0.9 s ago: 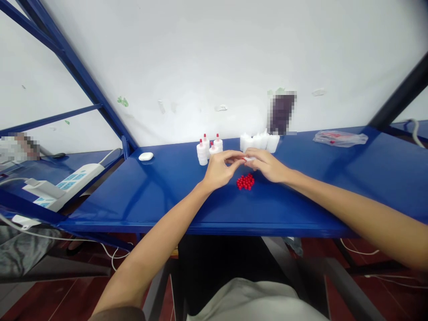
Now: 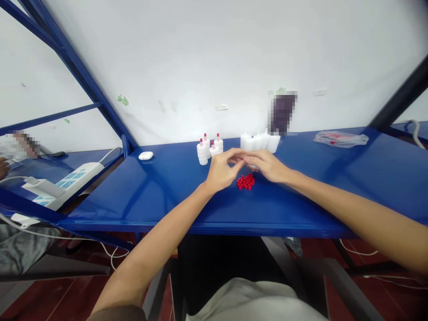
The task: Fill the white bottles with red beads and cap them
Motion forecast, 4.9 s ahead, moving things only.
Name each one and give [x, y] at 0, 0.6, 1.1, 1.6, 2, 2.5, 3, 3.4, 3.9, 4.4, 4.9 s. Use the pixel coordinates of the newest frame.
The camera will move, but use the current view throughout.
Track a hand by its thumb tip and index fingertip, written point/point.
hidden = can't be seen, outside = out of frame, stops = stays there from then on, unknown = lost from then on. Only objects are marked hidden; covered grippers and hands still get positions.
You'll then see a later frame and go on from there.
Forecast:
stack of white nozzle caps: [253, 165] [246, 162] [238, 161] [231, 160] [237, 163] hidden hidden hidden [249, 163] [249, 165] [245, 162]
white nozzle cap with red tip: hidden [243, 163] [205, 170] stops
white nozzle cap with red tip: hidden hidden hidden hidden [236, 163] [218, 162] [204, 161] [206, 166] hidden hidden hidden
left hand: [245, 161]/[249, 154] [239, 163]/[241, 162] [203, 167]/[209, 165] [212, 164]/[211, 163] [231, 164]/[233, 164] [232, 167]/[239, 161] [203, 160]/[203, 157] [203, 162]/[209, 160] [244, 153]/[251, 149] [240, 157]/[250, 153] [236, 155]/[237, 157]
right hand: [244, 157]/[251, 169] [242, 158]/[241, 160] [217, 166]/[229, 169] [225, 165]/[224, 165] [233, 168]/[228, 160] [231, 162]/[227, 162] [239, 154]/[233, 152] [238, 154]/[239, 164] [241, 150]/[243, 167] [236, 157]/[244, 169] [237, 152]/[231, 154]

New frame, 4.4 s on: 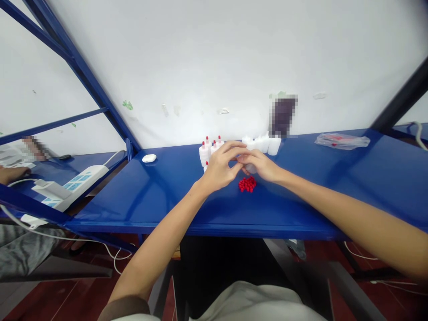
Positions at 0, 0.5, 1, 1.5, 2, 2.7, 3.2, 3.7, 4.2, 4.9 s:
stack of white nozzle caps: [251, 168] [246, 165] [253, 161] [254, 162] [254, 156] [252, 161] [249, 162] [248, 166] [249, 161] [245, 162]
white nozzle cap with red tip: hidden [242, 161] [206, 159] [208, 165] stops
white nozzle cap with red tip: hidden hidden hidden hidden hidden hidden [248, 162] [246, 166] [229, 154] [206, 160]
left hand: [241, 160]/[252, 156] [238, 158]/[239, 159] [204, 158]/[202, 159] [204, 156]/[200, 160] [237, 186]/[241, 181] [240, 184]/[240, 182] [243, 169]/[244, 167] [243, 171]/[245, 169] [223, 154]/[224, 152] [208, 153]/[204, 148]
right hand: [237, 160]/[245, 172] [238, 155]/[233, 157] [254, 165]/[246, 162] [256, 167]/[246, 165] [254, 160]/[246, 157] [252, 164]/[243, 160] [249, 163]/[242, 164] [243, 166]/[241, 172] [249, 155]/[241, 159] [239, 169]/[236, 160]

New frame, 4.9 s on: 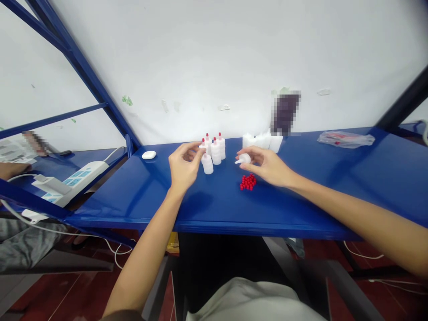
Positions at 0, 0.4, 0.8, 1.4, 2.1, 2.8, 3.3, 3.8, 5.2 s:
stack of white nozzle caps: [276, 144] [276, 144] [276, 144] [276, 144] [276, 147] [261, 158] [261, 157] [259, 158] [251, 163]
white nozzle cap with red tip: hidden hidden hidden [239, 162] [206, 153] stops
left hand: [207, 150]/[203, 145] [240, 165]/[239, 163] [240, 168]/[246, 167] [237, 159]/[236, 157] [208, 146]/[205, 146] [237, 175]/[250, 174] [242, 180]/[249, 179] [242, 177]/[246, 177] [249, 166]/[253, 162]
right hand: [239, 167]/[236, 157] [241, 165]/[234, 160] [241, 168]/[233, 162] [243, 163]/[234, 158] [275, 139]/[279, 140] [252, 160]/[253, 163] [252, 159]/[253, 162] [251, 161]/[250, 162] [245, 162]/[249, 171]

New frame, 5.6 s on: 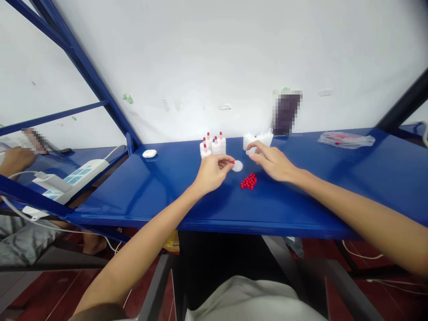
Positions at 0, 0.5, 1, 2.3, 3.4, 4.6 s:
stack of white nozzle caps: [252, 152] [257, 164] hidden hidden [263, 166] [259, 157]
white nozzle cap with red tip: hidden [256, 163] hidden [221, 166] hidden hidden
left hand: [235, 164]/[237, 163] [246, 168]/[250, 164] [252, 166]/[260, 162] [219, 163]/[224, 163] [255, 156]/[260, 154] [237, 174]/[229, 182]
right hand: [249, 154]/[247, 152] [249, 167]/[244, 164] [250, 162]/[247, 167] [255, 158]/[248, 162] [254, 154]/[259, 169] [257, 162]/[248, 154]

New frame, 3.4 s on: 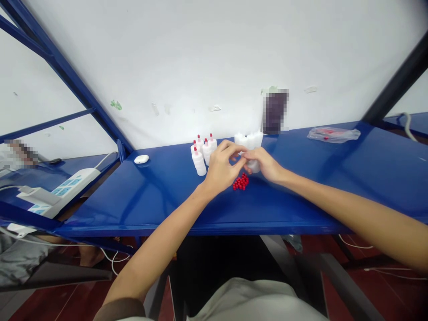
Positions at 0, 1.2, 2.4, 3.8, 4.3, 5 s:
stack of white nozzle caps: [252, 166] [251, 157] [246, 163] [254, 156] [249, 153] [241, 161]
white nozzle cap with red tip: hidden hidden [243, 163] [212, 164] [212, 161] hidden
left hand: [244, 157]/[248, 154] [228, 176]/[220, 184] [239, 166]/[242, 163] [211, 160]/[214, 158] [210, 157]/[211, 152] [238, 165]/[241, 162]
right hand: [242, 155]/[249, 170] [248, 162]/[240, 155] [240, 167]/[238, 167] [238, 162]/[243, 157] [243, 158]/[238, 155] [235, 167]/[228, 162]

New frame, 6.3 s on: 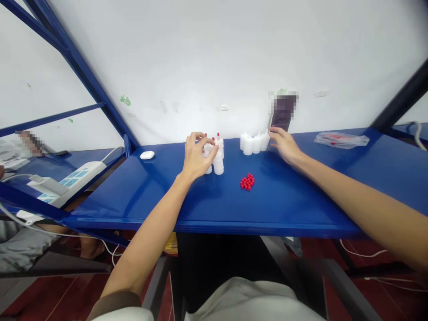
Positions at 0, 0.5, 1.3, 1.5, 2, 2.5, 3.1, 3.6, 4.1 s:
stack of white nozzle caps: [265, 142] [270, 154] [260, 161] [258, 162] [253, 165] [253, 169] [248, 169] [252, 170] [257, 171]
white nozzle cap with red tip: hidden hidden hidden hidden hidden [251, 168] [245, 168] [234, 172] [228, 176]
left hand: [217, 145]/[214, 145] [246, 185]/[248, 180] [246, 187]/[249, 183] [242, 184]/[245, 184] [243, 165]/[244, 164] [246, 169]/[248, 168] [246, 170]/[245, 167] [231, 172]/[232, 171] [236, 168]/[234, 161]
right hand: [268, 135]/[267, 130] [269, 145]/[269, 144] [255, 161]/[252, 163] [255, 162]/[252, 165] [250, 169]/[248, 171] [247, 172]/[249, 174] [242, 163]/[241, 167] [248, 160]/[258, 170] [248, 161]/[249, 176]

